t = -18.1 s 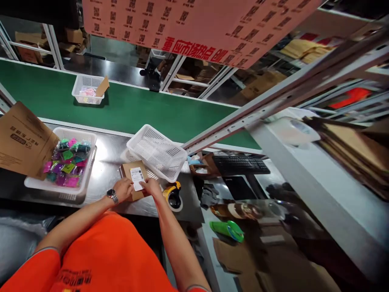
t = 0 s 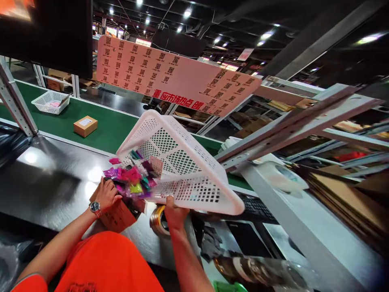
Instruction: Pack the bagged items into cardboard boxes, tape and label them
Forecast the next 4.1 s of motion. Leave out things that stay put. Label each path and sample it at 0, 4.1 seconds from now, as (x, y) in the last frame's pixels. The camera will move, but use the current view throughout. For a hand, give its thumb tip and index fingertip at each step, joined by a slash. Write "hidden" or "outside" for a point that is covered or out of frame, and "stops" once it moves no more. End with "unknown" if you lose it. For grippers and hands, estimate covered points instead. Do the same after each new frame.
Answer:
left hand: (120, 194)/(116, 193) (77, 161)/(77, 162)

